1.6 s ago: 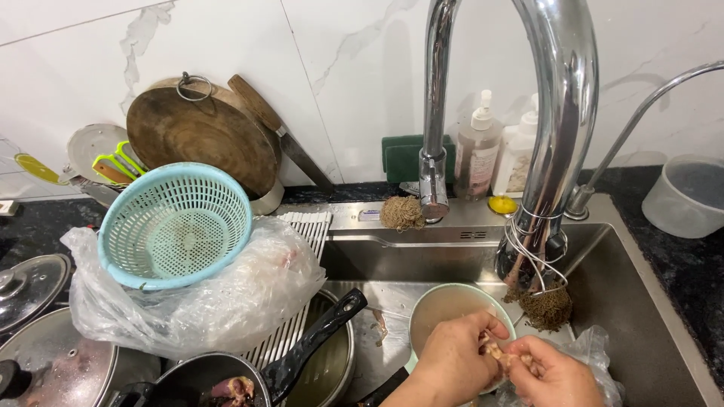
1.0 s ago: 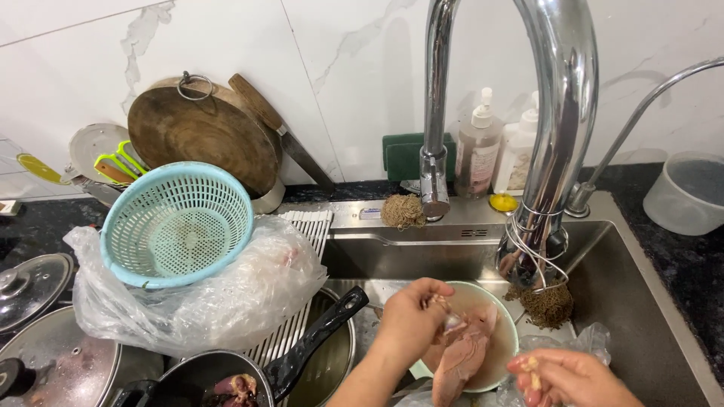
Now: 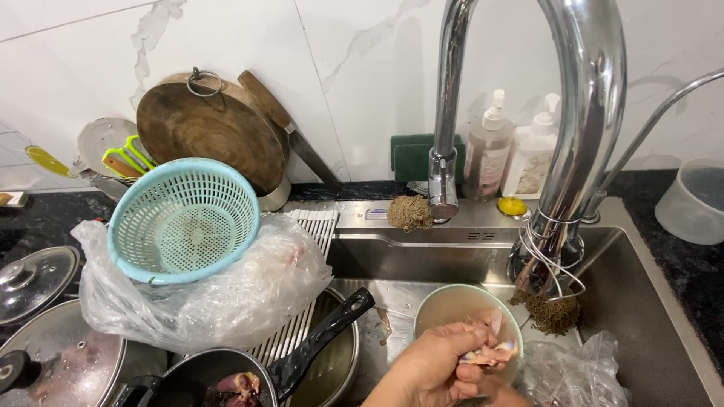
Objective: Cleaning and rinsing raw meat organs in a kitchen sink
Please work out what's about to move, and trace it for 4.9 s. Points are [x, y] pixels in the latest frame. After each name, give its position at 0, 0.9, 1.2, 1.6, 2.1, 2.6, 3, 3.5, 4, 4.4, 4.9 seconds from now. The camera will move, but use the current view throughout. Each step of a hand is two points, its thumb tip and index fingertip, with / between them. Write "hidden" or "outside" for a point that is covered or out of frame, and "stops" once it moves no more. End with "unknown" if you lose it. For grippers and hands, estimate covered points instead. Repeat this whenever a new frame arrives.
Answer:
raw chicken gizzard: [491, 350] [490, 336] [487, 327] [499, 335] [502, 326] [503, 332] [510, 331] [504, 331] [502, 328] [499, 323] [505, 335]
left hand: [488, 332]/[493, 340] [483, 341]/[498, 337] [473, 303]/[482, 330] [481, 308]/[494, 328] [502, 326]/[510, 332] [501, 318]/[509, 329] [495, 311]/[505, 324] [493, 308]/[503, 322] [487, 308]/[497, 318] [511, 319]/[513, 330] [510, 327]/[507, 332]
right hand: [478, 370]/[466, 364] [495, 348]/[487, 324] [497, 337]/[484, 322] [513, 362]/[496, 349] [512, 339]/[498, 328] [514, 332]/[515, 343] [540, 305]/[510, 350] [507, 331]/[502, 342] [509, 343]/[500, 347] [517, 339]/[498, 330] [530, 345]/[529, 354]

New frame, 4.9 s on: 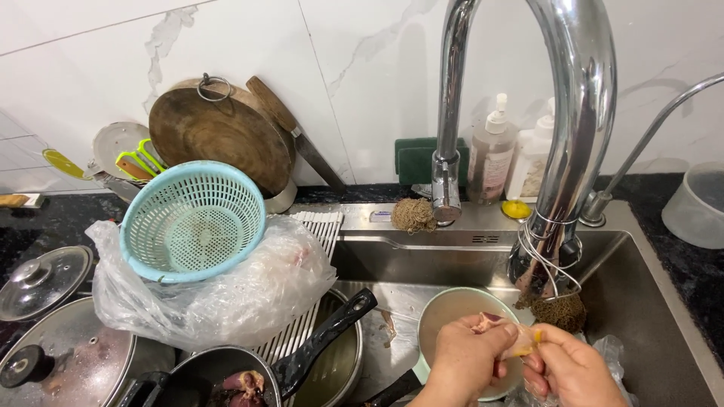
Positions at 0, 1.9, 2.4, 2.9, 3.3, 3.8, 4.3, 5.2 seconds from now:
raw chicken gizzard: [507, 336] [379, 358] [401, 354] [395, 356] [390, 305] [411, 390] [440, 383] [482, 374]
wooden-handled kitchen knife: [296, 133] [296, 133] [311, 135] [327, 137] [343, 202] [408, 340] [465, 347] [550, 357]
left hand: [512, 327]/[509, 332] [385, 338]/[393, 337] [389, 331]/[403, 347] [387, 320]/[400, 347] [348, 261]/[392, 266] [432, 350]/[422, 372] unknown

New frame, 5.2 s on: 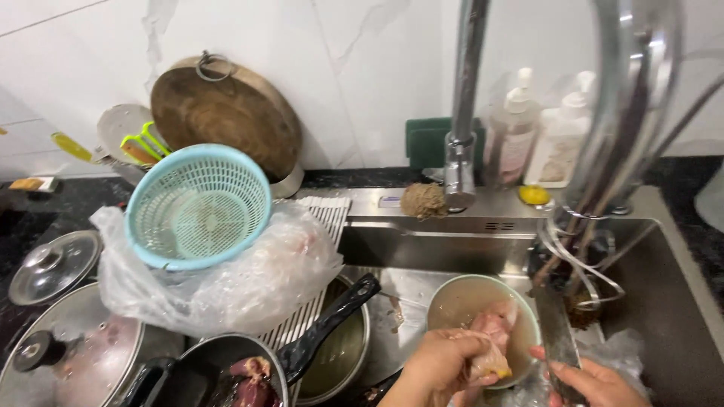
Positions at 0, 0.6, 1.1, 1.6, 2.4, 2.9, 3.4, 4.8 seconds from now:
raw chicken gizzard: [486, 361] [494, 349] [504, 333] [497, 341] [494, 336] [509, 331] [503, 326] [512, 337]
wooden-handled kitchen knife: [559, 345] [582, 350] [507, 324] [507, 322] [506, 319] [552, 331] hidden [604, 337]
left hand: [487, 347]/[492, 346] [493, 339]/[497, 317] [492, 316]/[499, 312] [498, 324]/[498, 322] [498, 322]/[500, 322] [503, 318]/[510, 312] [497, 320]/[499, 312] [517, 313]/[522, 322]
right hand: [551, 364]/[532, 349] [583, 351]/[560, 339] [523, 372]/[524, 339] [522, 361]/[525, 329] [529, 371]/[517, 328] [562, 332]/[544, 319] unknown

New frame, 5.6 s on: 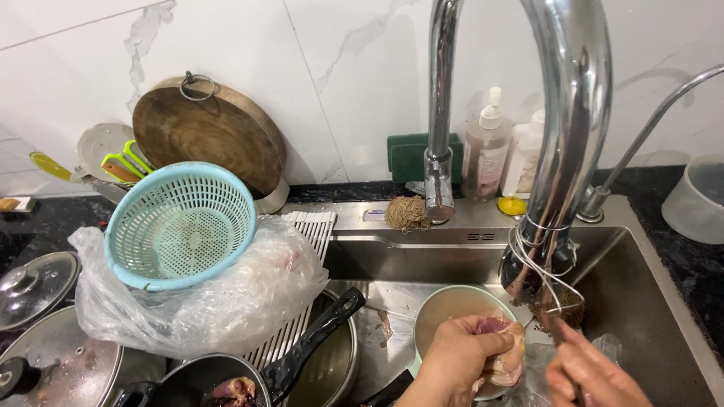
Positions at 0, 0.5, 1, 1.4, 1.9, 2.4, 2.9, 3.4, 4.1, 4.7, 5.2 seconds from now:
raw chicken gizzard: [505, 345] [502, 342] [507, 337] [512, 344] [519, 342] [524, 355] [524, 350] [519, 346] [519, 338] stops
wooden-handled kitchen knife: [561, 339] [576, 341] [550, 339] [529, 338] [561, 341] [586, 335] [581, 338] [546, 340] [530, 340] [582, 340] [550, 339]
left hand: [517, 340]/[515, 337] [512, 329]/[509, 330] [516, 321]/[506, 334] [518, 329]/[518, 331] [527, 332]/[529, 329] [528, 353]/[529, 340] [522, 345]/[539, 344] [525, 327]/[511, 347] [522, 314]/[524, 325] [531, 324]/[543, 327] [525, 325]/[532, 331]
right hand: [562, 356]/[541, 321] [577, 346]/[558, 318] unknown

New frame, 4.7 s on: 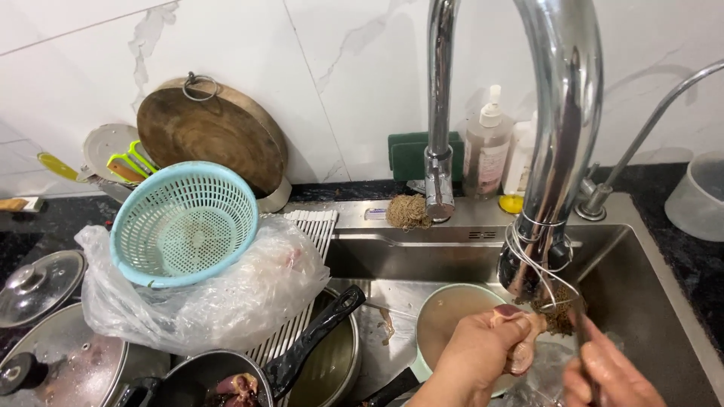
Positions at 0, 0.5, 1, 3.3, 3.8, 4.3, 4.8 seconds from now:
raw chicken gizzard: [519, 335] [522, 337] [520, 343] [528, 317] [538, 316] [522, 309] [481, 309]
wooden-handled kitchen knife: [581, 337] [550, 336] hidden [472, 294] [672, 379] [681, 366] [696, 344]
left hand: [531, 320]/[543, 324] [525, 322]/[531, 327] [522, 309]/[526, 327] [541, 318]/[525, 316] [537, 303]/[527, 294] [505, 275]/[516, 302] [482, 262]/[481, 317]
right hand: [584, 352]/[565, 317] [566, 362]/[555, 317] unknown

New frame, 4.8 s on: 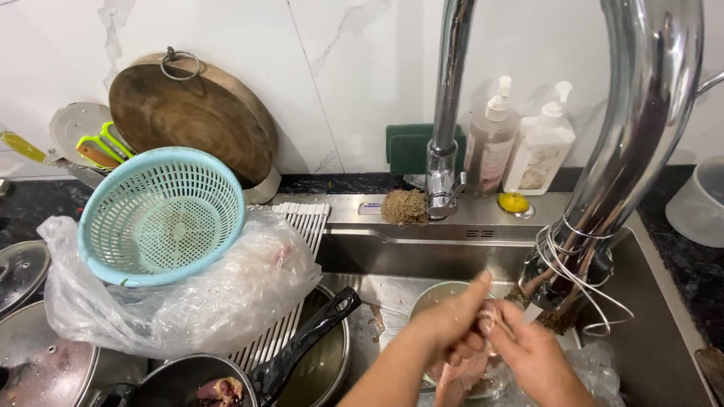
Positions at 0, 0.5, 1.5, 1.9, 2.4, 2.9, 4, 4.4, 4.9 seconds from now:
raw chicken gizzard: [485, 320] [498, 288] [493, 331] [507, 329] [514, 351] [516, 340] [472, 305] [468, 305] [466, 311]
left hand: [490, 272]/[487, 330] [479, 273]/[494, 293] [475, 277]/[506, 314] [524, 343]/[529, 337] [524, 367]/[522, 373] [520, 351]/[530, 354] [458, 298]/[482, 304] [453, 293]/[483, 300] [454, 302]/[470, 307]
right hand: [488, 325]/[475, 304] [491, 309]/[482, 321] [497, 322]/[486, 303] [503, 293]/[499, 291] [507, 314]/[515, 332] [552, 282]/[562, 288] [504, 323]/[492, 326] [504, 375]/[508, 384] [484, 347]/[490, 350]

